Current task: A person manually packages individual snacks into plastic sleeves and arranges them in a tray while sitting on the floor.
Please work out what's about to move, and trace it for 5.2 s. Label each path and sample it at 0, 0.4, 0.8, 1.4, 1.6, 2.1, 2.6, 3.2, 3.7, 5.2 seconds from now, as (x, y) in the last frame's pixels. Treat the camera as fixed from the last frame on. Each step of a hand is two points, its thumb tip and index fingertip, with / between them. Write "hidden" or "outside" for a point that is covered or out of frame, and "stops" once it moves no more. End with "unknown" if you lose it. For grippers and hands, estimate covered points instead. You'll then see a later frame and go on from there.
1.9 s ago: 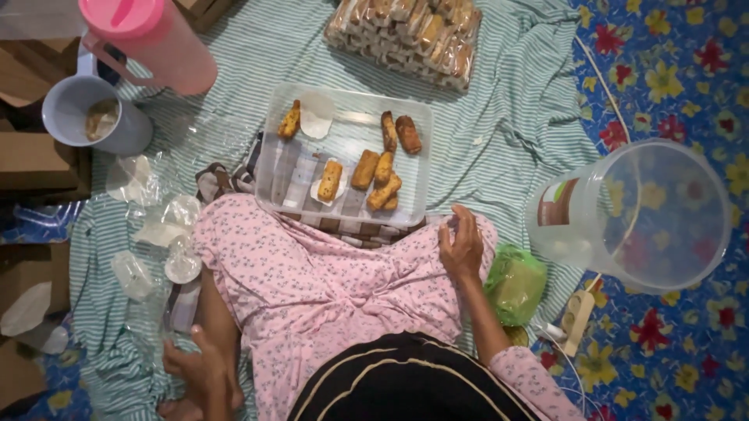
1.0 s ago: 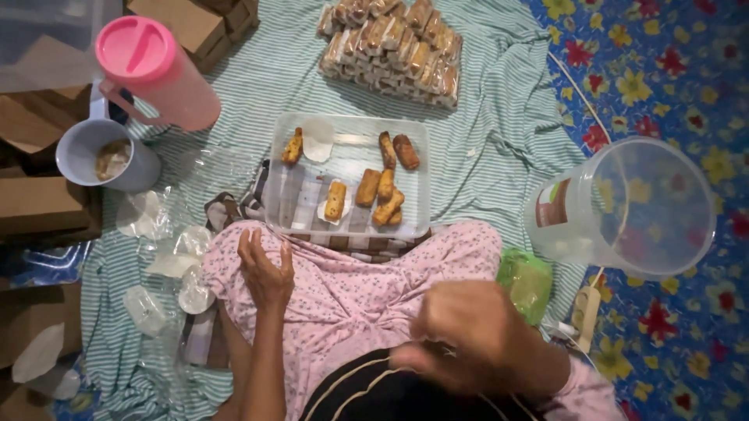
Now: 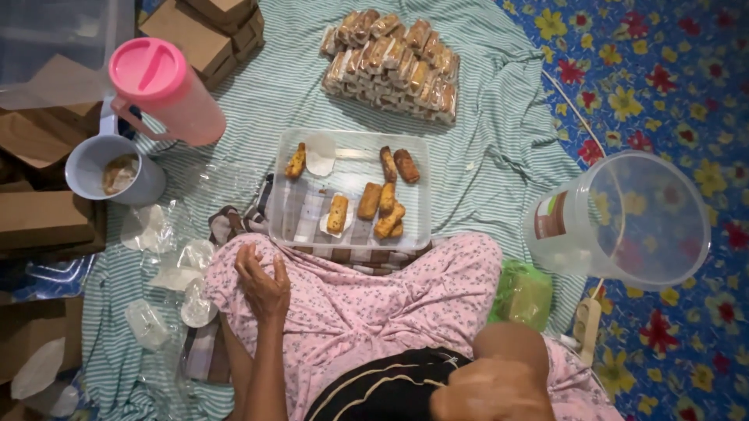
clear plastic sleeve: (221, 181) (221, 181) (221, 181) (221, 181) (221, 181) (221, 181) (221, 181) (235, 186) (236, 197) (228, 220)
left hand: (276, 258)/(251, 244) (272, 258)/(252, 247) (269, 257)/(248, 246) (304, 256)/(286, 248) (317, 243)/(313, 234) (325, 230)/(327, 226) (316, 225)/(316, 217) (245, 201)/(238, 199) (240, 213)/(238, 206) (234, 242)/(226, 235)
right hand: (455, 418)/outside (454, 414)/(437, 417) (477, 394)/(485, 411) (430, 273)/(437, 273) (444, 262)/(451, 266) (454, 245)/(454, 255) stops

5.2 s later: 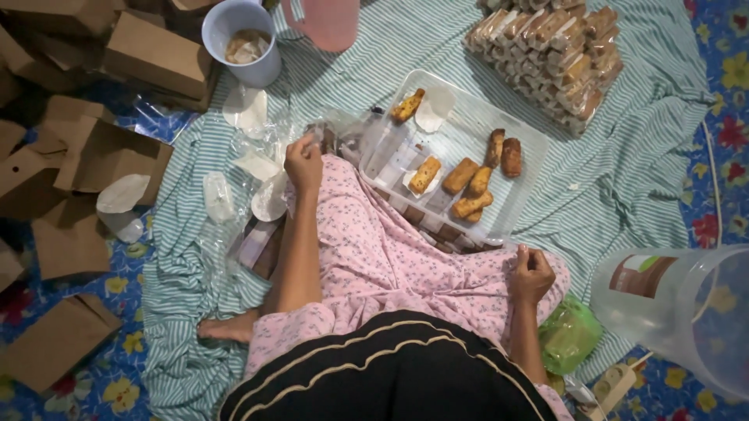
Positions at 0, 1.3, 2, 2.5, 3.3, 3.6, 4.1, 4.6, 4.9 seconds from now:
left hand: (317, 146)/(312, 136) (258, 169)/(250, 163) (289, 205)/(320, 209) (312, 199)/(329, 203) (313, 193)/(333, 189) (317, 192)/(338, 186) (317, 188)/(337, 181) stops
right hand: (523, 246)/(520, 254) (524, 244)/(522, 252) (520, 242)/(517, 248) (557, 259)/(538, 244) (544, 254)/(519, 241) (504, 262)/(482, 251) (504, 297)/(470, 281) (501, 283)/(470, 273) (499, 282)/(468, 272)

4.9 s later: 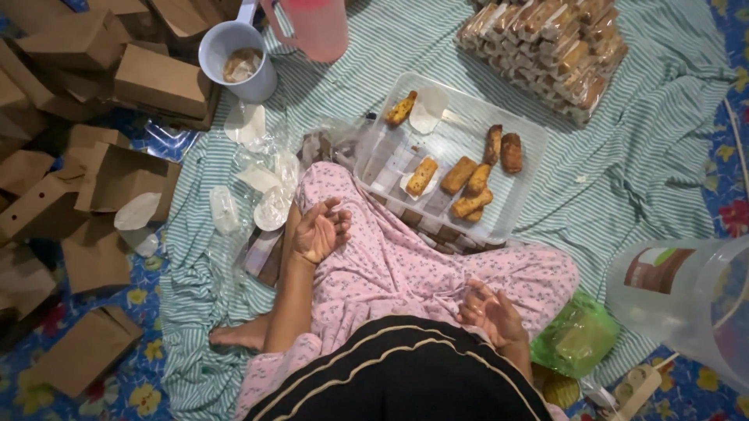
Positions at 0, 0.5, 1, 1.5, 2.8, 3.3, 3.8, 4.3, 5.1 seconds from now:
left hand: (316, 206)/(338, 199) (317, 208)/(337, 199) (317, 208)/(337, 199) (317, 208)/(336, 200) (348, 161)/(339, 146) (354, 162)/(346, 135) (349, 159)/(347, 138) (357, 151)/(345, 141) (305, 174)/(307, 164)
right hand: (502, 291)/(470, 282) (499, 287)/(469, 279) (498, 286)/(468, 278) (496, 286)/(468, 278) (499, 283)/(469, 273) (497, 283)/(468, 273) (497, 282)/(467, 272) (495, 282)/(467, 271) (487, 279)/(461, 267)

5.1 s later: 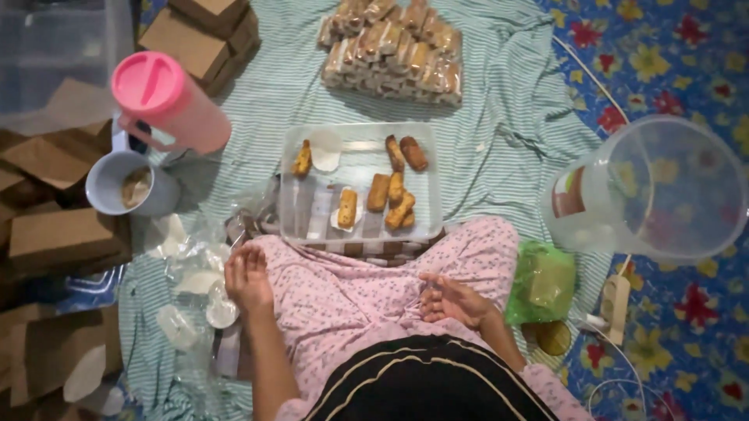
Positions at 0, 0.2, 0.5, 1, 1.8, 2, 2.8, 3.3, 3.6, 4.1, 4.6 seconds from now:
left hand: (240, 258)/(237, 248) (232, 284)/(236, 269) (218, 314)/(226, 299) (234, 335)/(227, 343) (258, 341)/(235, 345) (261, 336)/(240, 346) (261, 341)/(242, 353) (260, 339)/(238, 343) (262, 293)/(236, 284) (274, 260)/(249, 250) (264, 258)/(242, 252)

